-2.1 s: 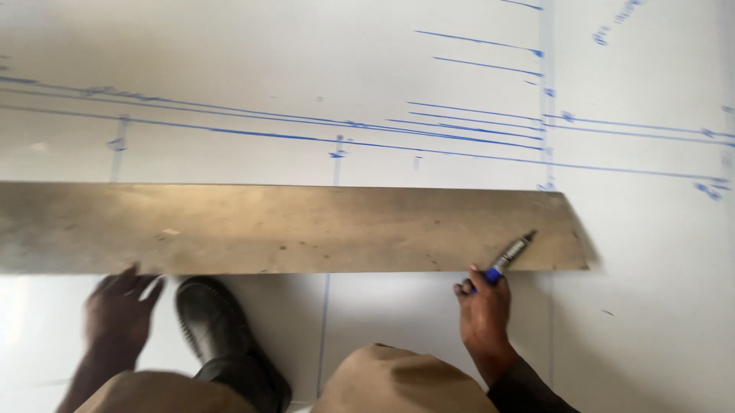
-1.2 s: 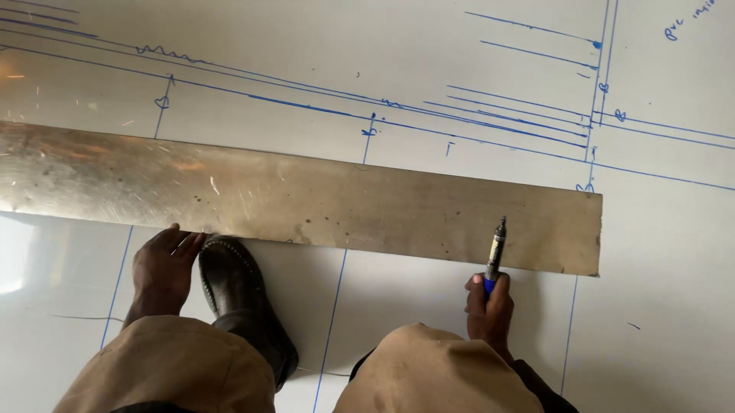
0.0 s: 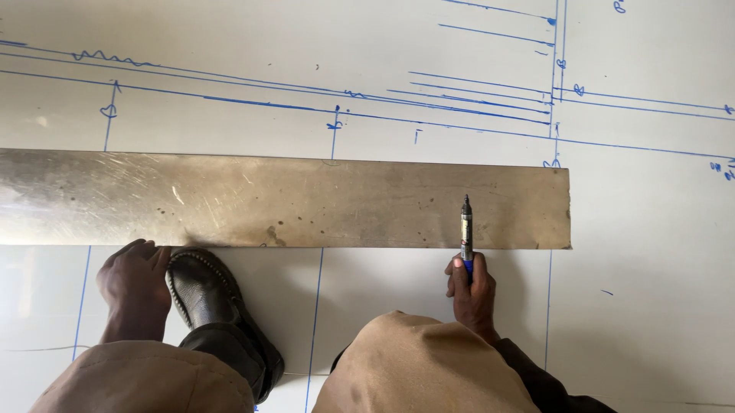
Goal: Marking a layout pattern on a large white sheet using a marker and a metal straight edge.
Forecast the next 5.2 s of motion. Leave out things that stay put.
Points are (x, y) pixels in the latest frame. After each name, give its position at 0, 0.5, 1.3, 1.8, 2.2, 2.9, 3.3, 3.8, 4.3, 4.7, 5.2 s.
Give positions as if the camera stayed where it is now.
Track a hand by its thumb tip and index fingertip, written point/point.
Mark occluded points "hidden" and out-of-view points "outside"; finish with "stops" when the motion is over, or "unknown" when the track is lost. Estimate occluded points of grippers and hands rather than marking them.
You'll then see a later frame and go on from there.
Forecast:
blue marker pen: (467, 236) (460, 230) (456, 232) (455, 232) (453, 233) (453, 236) (452, 236) (466, 199) (485, 120) (483, 138) (488, 137)
left hand: (165, 245)/(162, 264) (157, 253)/(146, 247) (172, 260)/(153, 251) (170, 263)/(161, 256) (151, 238)/(146, 232) (195, 237)/(190, 228) (211, 235)/(191, 221) (226, 245)/(219, 231) stops
right hand: (458, 259)/(453, 270) (457, 257)/(446, 259) (453, 259)/(444, 259) (452, 261)/(444, 263) (449, 260)/(443, 263) (449, 261)/(443, 266) (449, 261)/(442, 262) (469, 224)/(483, 193) (538, 135)/(506, 122) (506, 143)/(504, 146) (503, 140)/(498, 135)

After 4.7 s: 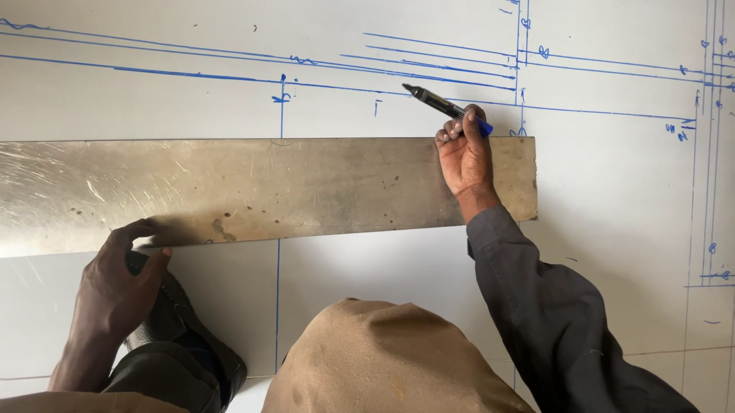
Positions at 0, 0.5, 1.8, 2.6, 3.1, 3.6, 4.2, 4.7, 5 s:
blue marker pen: (448, 109) (453, 108) (465, 118) (466, 110) (464, 106) (469, 99) outside outside outside
left hand: (162, 253)/(158, 229) (160, 255)/(157, 232) (156, 249)/(159, 234) (137, 234)/(136, 224) (194, 247)/(156, 229) (175, 190)/(166, 194) outside outside outside
right hand: (472, 114)/(470, 117) (469, 111)/(463, 105) (472, 108)/(459, 108) (471, 105)/(459, 97) (468, 102)/(456, 92) (471, 87)/(460, 89) outside outside outside

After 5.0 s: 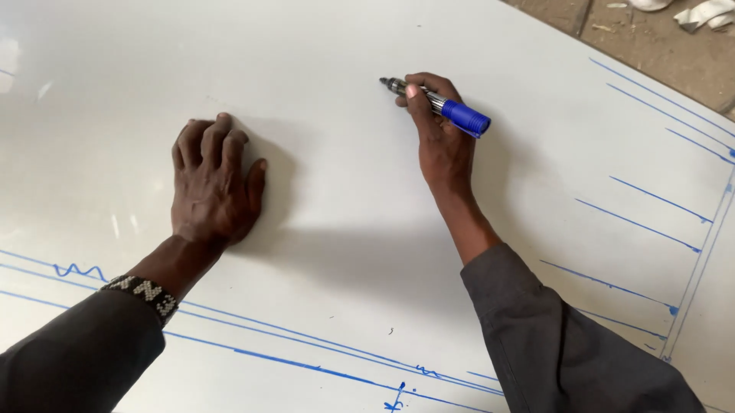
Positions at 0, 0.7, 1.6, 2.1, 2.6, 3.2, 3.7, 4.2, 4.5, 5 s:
blue marker pen: (436, 104) (387, 183) (439, 102) (494, 101) (514, 120) (465, 209) (418, 247) (514, 282) (507, 304) (521, 337)
left hand: (264, 166)/(243, 142) (262, 166)/(242, 143) (261, 167)/(242, 142) (261, 168)/(241, 144) (263, 168)/(245, 145) (266, 166)/(245, 149) (262, 172)/(244, 149) (265, 173)/(247, 153) (264, 175)/(247, 157) (266, 176)/(247, 161)
right hand: (416, 90)/(409, 87) (359, 174)/(354, 171) (416, 88)/(410, 83) (471, 85)/(465, 81) (491, 102)/(484, 100) (441, 196)/(432, 185) (392, 237)/(384, 230) (489, 262)/(480, 256) (481, 286)/(473, 277) (493, 317)/(485, 306)

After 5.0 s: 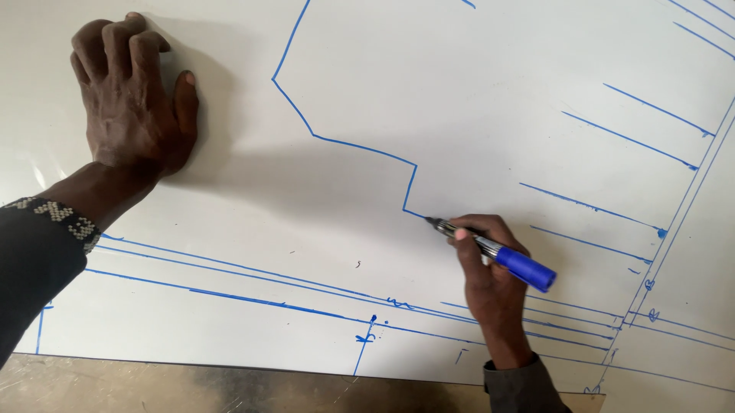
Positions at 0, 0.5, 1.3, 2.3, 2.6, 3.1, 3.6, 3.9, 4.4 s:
blue marker pen: (490, 250) (500, 280) (559, 1) outside outside (702, 65) (662, 219) (640, 249) (669, 386)
left hand: (188, 80)/(160, 59) (187, 74)/(158, 55) (186, 74)/(158, 44) (188, 70)/(161, 38) (191, 68)/(162, 37) (188, 74)/(167, 38) (187, 82)/(166, 35) (258, 101)/(189, 52) (207, 97)/(186, 80)
right hand: (460, 231)/(454, 223) (470, 262)/(461, 257) outside outside outside (679, 18)/(669, 15) (635, 185)/(613, 167) (609, 221)/(611, 217) (656, 360)/(655, 350)

